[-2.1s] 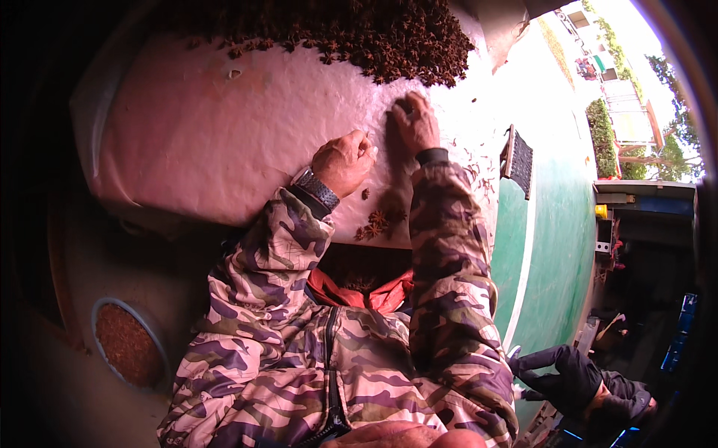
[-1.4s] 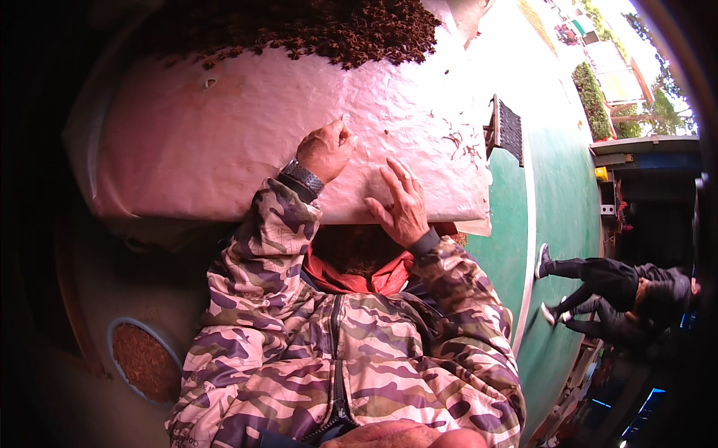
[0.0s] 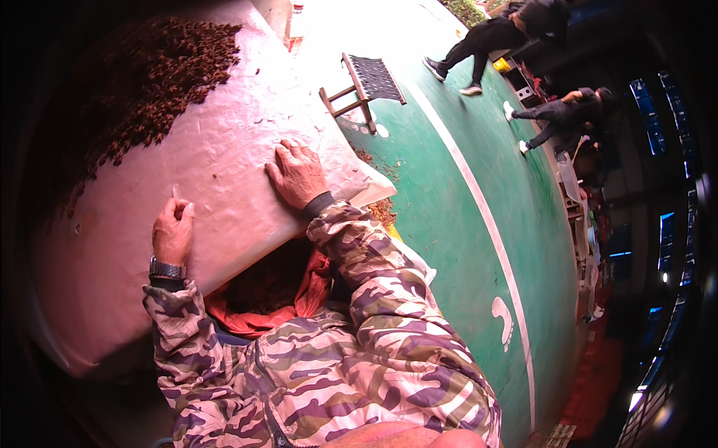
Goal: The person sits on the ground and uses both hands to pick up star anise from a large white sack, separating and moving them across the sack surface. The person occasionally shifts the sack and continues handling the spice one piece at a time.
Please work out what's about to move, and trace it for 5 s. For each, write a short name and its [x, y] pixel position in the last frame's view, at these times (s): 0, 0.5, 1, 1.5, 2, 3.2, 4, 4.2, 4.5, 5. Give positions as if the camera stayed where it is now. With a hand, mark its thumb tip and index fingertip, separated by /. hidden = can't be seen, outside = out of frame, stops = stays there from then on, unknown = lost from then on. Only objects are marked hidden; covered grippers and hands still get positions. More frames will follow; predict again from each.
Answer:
batch of brown star anise: hidden hidden hidden [140, 89] [196, 136] [207, 156] [194, 159] stops
left hand: [189, 204]/[186, 206] [185, 196]/[184, 192] [132, 118]/[108, 104] [167, 103]/[145, 86] [222, 171]/[205, 135] [270, 221]/[259, 175] [202, 194]/[191, 187] [195, 186]/[188, 182] [208, 185]/[199, 180] [228, 186]/[224, 189]
right hand: [269, 164]/[279, 148] [265, 166]/[276, 149] [261, 172]/[271, 152] [264, 167]/[272, 150] [265, 165]/[273, 146] [270, 161]/[275, 147] [277, 156]/[281, 140] [240, 174]/[237, 163] [245, 161]/[245, 159] [245, 169]/[245, 166]

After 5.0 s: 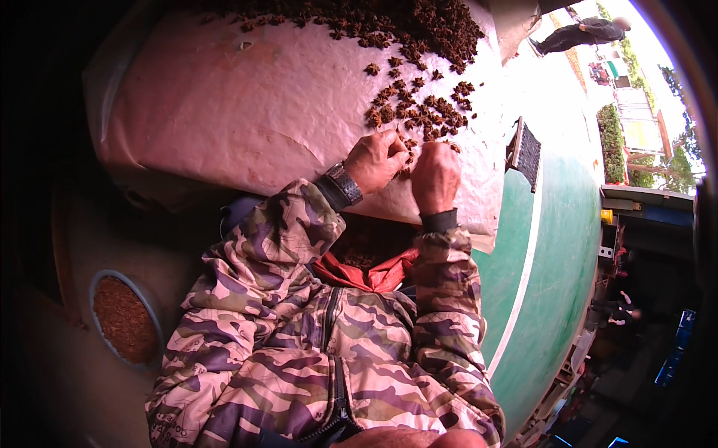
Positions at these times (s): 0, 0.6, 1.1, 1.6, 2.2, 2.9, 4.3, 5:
left hand: [406, 152]/[399, 151] [397, 136]/[401, 134] [416, 147]/[415, 150] [380, 119]/[386, 124] [376, 119]/[387, 119] [406, 137]/[410, 138] [417, 143]/[417, 144] [365, 112]/[373, 113]
right hand: [425, 150]/[426, 148] [430, 131]/[436, 133] [415, 164]/[419, 165] [481, 150]/[488, 150] [414, 125]/[416, 121] [408, 152]/[413, 146] [415, 151]/[424, 152] [422, 140]/[419, 130]

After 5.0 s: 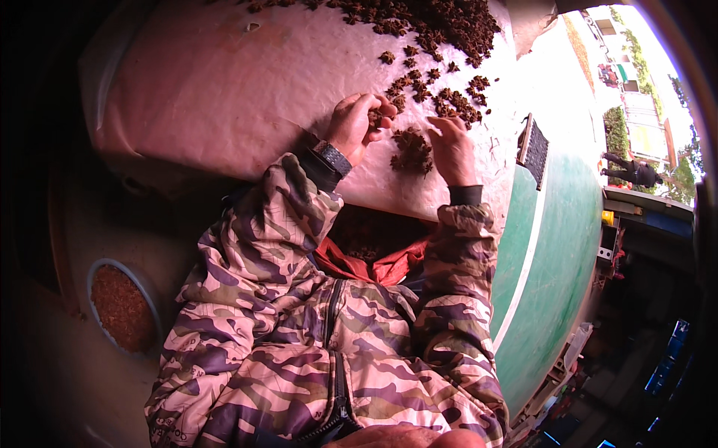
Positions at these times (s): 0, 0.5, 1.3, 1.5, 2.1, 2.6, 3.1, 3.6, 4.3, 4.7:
left hand: [373, 99]/[382, 100] [400, 114]/[399, 117] [410, 136]/[412, 135] [411, 142]/[411, 139] [424, 163]/[412, 165] [405, 118]/[403, 126] [412, 150]/[406, 159] [426, 175]/[419, 179] [422, 166]/[421, 168] [421, 163]/[420, 165]
right hand: [430, 130]/[428, 120] [426, 132]/[428, 132] [423, 173]/[434, 173] [422, 170]/[428, 171] [424, 176]/[429, 181] [471, 175]/[474, 179] [421, 169]/[428, 167] [428, 179]/[427, 176] [449, 143]/[457, 149] [450, 139]/[455, 137]

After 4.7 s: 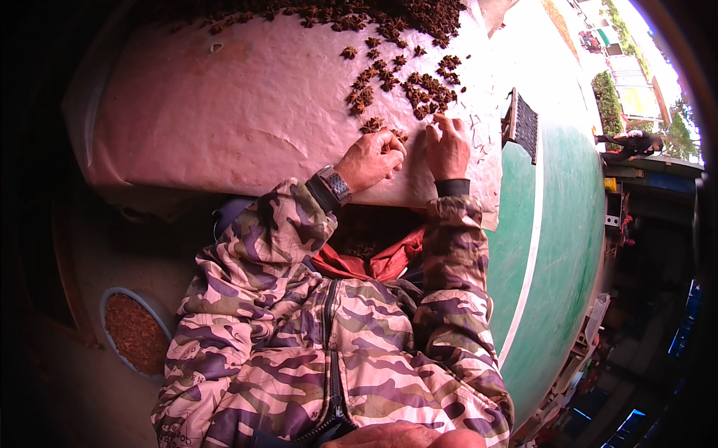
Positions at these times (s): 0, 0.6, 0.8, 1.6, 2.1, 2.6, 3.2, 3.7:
left hand: [401, 153]/[401, 155] [410, 147]/[407, 150] [413, 147]/[410, 159] [412, 174]/[408, 168] [406, 168]/[407, 165] [388, 144]/[390, 143] [397, 158]/[396, 155] [396, 153]/[396, 150]
right hand: [430, 125]/[435, 122] [425, 144]/[423, 140] [419, 148]/[417, 143] [426, 150]/[431, 145] [429, 106]/[443, 92] [412, 159]/[414, 151] [431, 134]/[434, 134] [418, 140]/[419, 133]

